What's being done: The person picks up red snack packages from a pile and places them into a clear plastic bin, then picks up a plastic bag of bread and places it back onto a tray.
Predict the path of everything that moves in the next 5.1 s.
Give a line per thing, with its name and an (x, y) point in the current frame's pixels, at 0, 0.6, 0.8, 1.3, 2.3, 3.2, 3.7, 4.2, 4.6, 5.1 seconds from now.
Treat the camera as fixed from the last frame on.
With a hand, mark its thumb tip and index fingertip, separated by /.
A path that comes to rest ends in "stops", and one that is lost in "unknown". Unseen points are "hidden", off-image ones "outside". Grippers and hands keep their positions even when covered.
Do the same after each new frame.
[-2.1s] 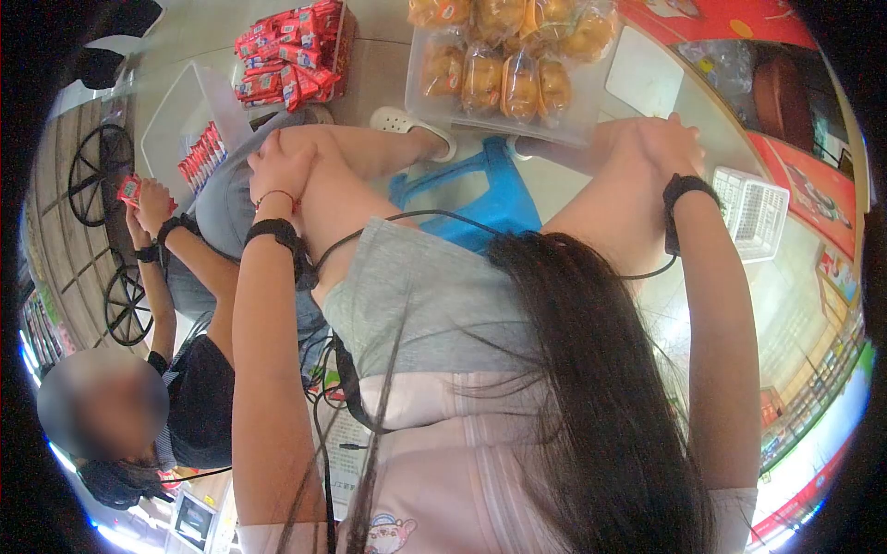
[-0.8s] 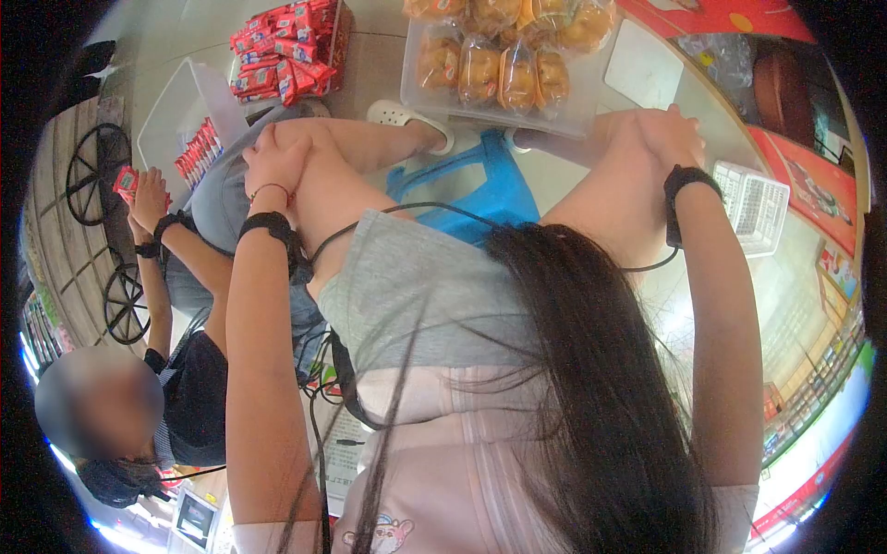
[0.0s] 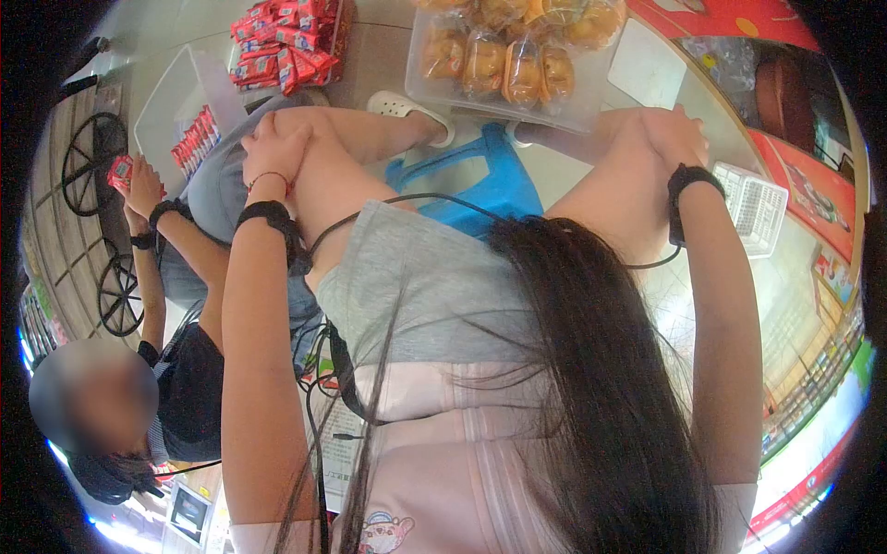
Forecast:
left hand: (305, 130)/(268, 112) (306, 128)/(268, 111) (307, 127)/(268, 112) (307, 130)/(268, 113) (277, 133)/(249, 136) (285, 138)/(250, 130) (287, 137)/(254, 125) (287, 135)/(255, 122) stops

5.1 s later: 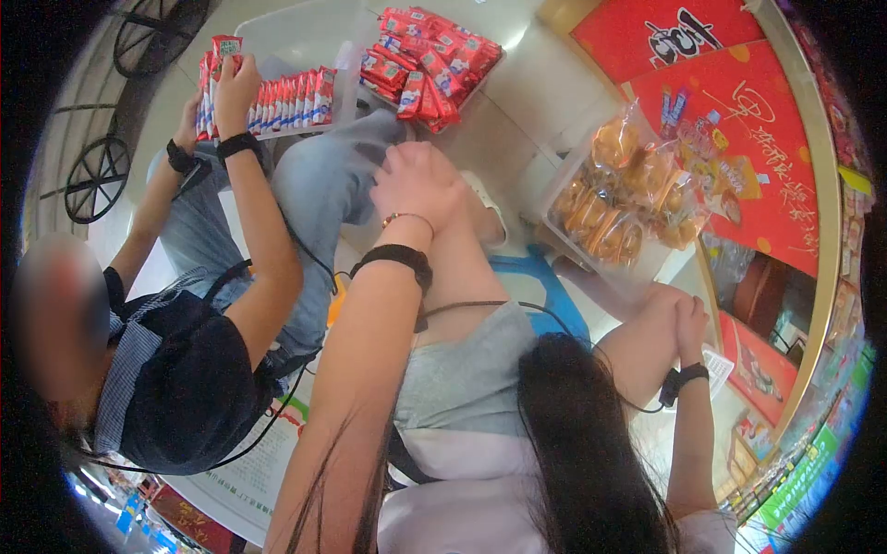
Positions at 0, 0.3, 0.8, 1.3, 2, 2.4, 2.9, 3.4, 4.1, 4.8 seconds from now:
left hand: (453, 185)/(425, 147) (452, 182)/(425, 144) (458, 178)/(431, 143) (457, 175)/(431, 142) (458, 173)/(434, 141) (463, 172)/(435, 146) (462, 169)/(433, 137) (469, 173)/(438, 145) (485, 192)/(455, 164) (532, 226)/(514, 168)
right hand: (681, 302)/(697, 295) (681, 300)/(697, 294) (683, 298)/(694, 294) (684, 295)/(692, 295) (684, 291)/(692, 291) (684, 297)/(690, 298) (685, 294)/(695, 295) (682, 299)/(692, 299) (684, 307)/(690, 303) (686, 338)/(701, 326)

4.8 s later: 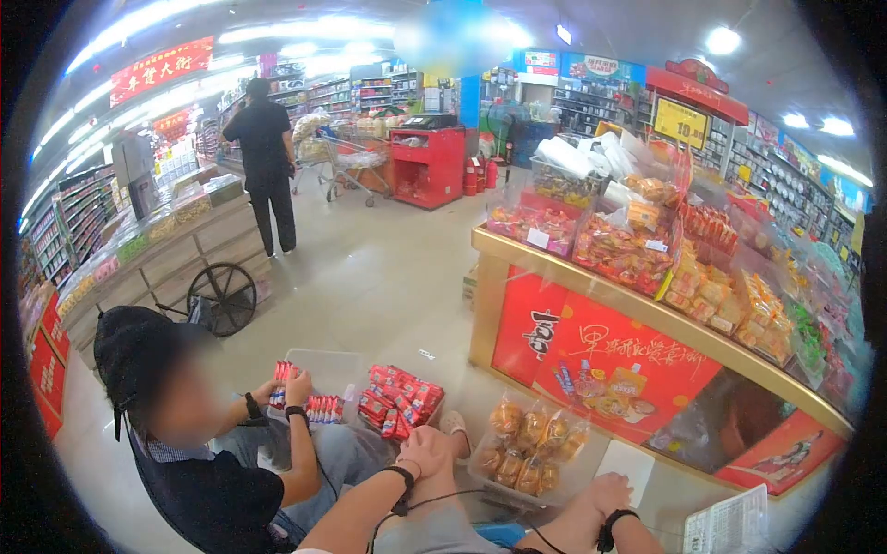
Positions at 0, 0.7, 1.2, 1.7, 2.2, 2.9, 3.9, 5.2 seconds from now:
left hand: (445, 457)/(433, 435) (459, 458)/(451, 434) (453, 454)/(440, 431) (450, 450)/(437, 432) (447, 450)/(435, 431) (447, 447)/(438, 430) (445, 450)/(438, 430) (405, 483)/(413, 475)
right hand: (594, 490)/(611, 478) (597, 486)/(607, 478) (607, 485)/(625, 484) (616, 486)/(629, 487) (623, 499)/(631, 490) (629, 496)/(631, 494) (622, 493)/(625, 492) (621, 487)/(622, 491)

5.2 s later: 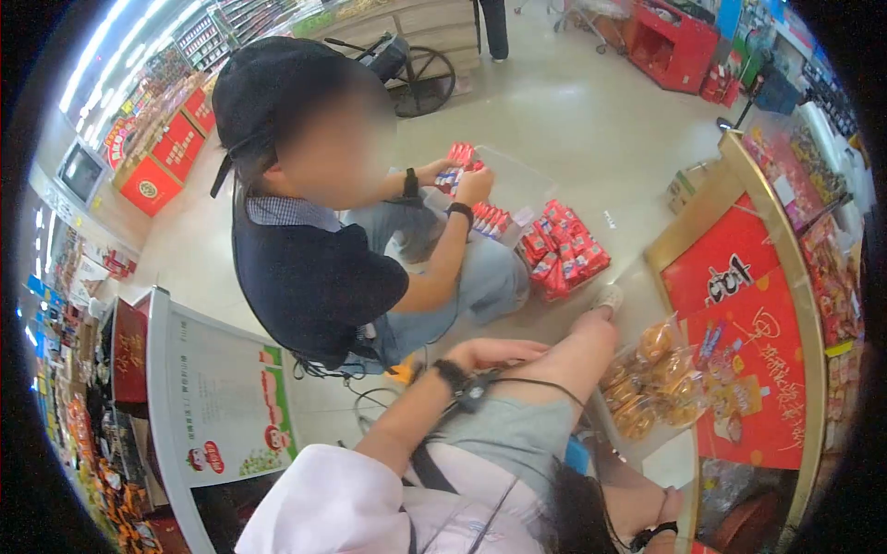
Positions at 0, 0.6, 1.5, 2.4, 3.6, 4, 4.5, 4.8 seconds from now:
left hand: (544, 356)/(552, 347) (424, 256)/(465, 232) (466, 323)/(445, 339) (617, 297)/(606, 304) (590, 337)/(598, 340) (592, 342)/(593, 349) (619, 361)/(613, 365) (603, 353)/(601, 357)
right hand: (670, 490)/(666, 495) (668, 493)/(663, 494) (682, 530)/(666, 541) (643, 430)/(636, 433) (618, 415)/(614, 416) (619, 415)/(615, 415) (625, 424)/(619, 423) (632, 440)/(625, 446)

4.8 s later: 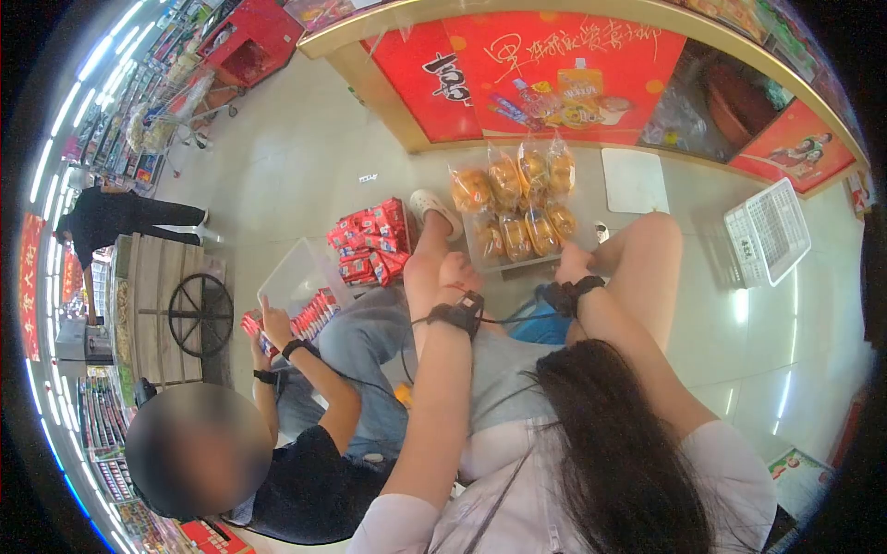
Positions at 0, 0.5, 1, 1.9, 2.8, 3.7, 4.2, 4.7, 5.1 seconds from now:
left hand: (458, 253)/(465, 254) (462, 249)/(469, 257) (467, 249)/(476, 246) (460, 249)/(463, 255) (465, 246)/(477, 248) (470, 245)/(481, 245) (472, 244)/(481, 248) (468, 251)/(473, 254) (467, 253)/(474, 254)
right hand: (563, 243)/(570, 249) (539, 271)/(539, 263) (552, 245)/(551, 254) (551, 256)/(550, 260) (542, 257)/(552, 277) (542, 257)/(550, 278) (544, 255)/(552, 275) (573, 252)/(567, 270) (585, 244)/(580, 249)

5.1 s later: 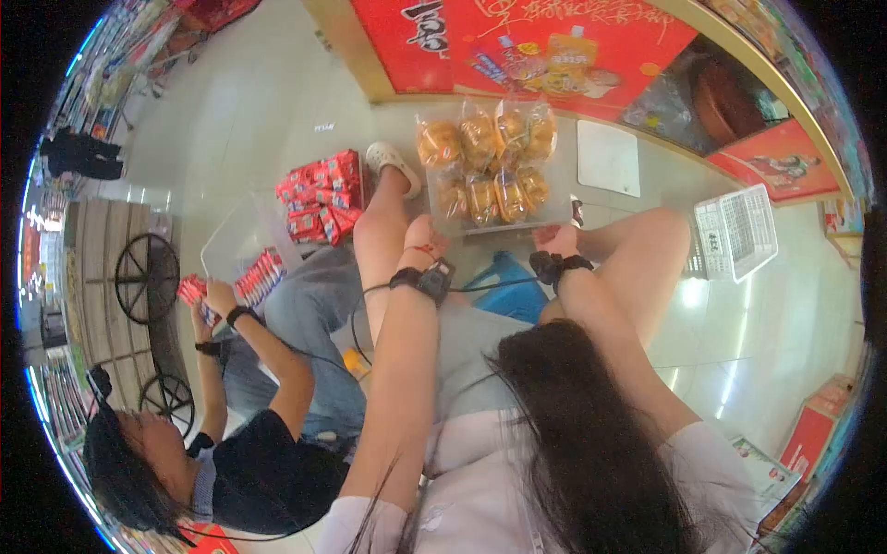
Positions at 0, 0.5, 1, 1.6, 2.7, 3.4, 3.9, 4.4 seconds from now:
left hand: (429, 214)/(436, 216) (436, 212)/(439, 219) (432, 207)/(439, 207) (436, 225)/(435, 222) (434, 213)/(424, 213) (412, 214)/(416, 215) (369, 267)/(354, 252) (372, 258)/(382, 243)
right hand: (557, 216)/(550, 220) (558, 230)/(548, 230) (561, 211)/(561, 212) (552, 218)/(571, 220) (531, 229)/(560, 232) (566, 163)/(579, 157) (611, 231)/(625, 208) (601, 239)/(613, 220)

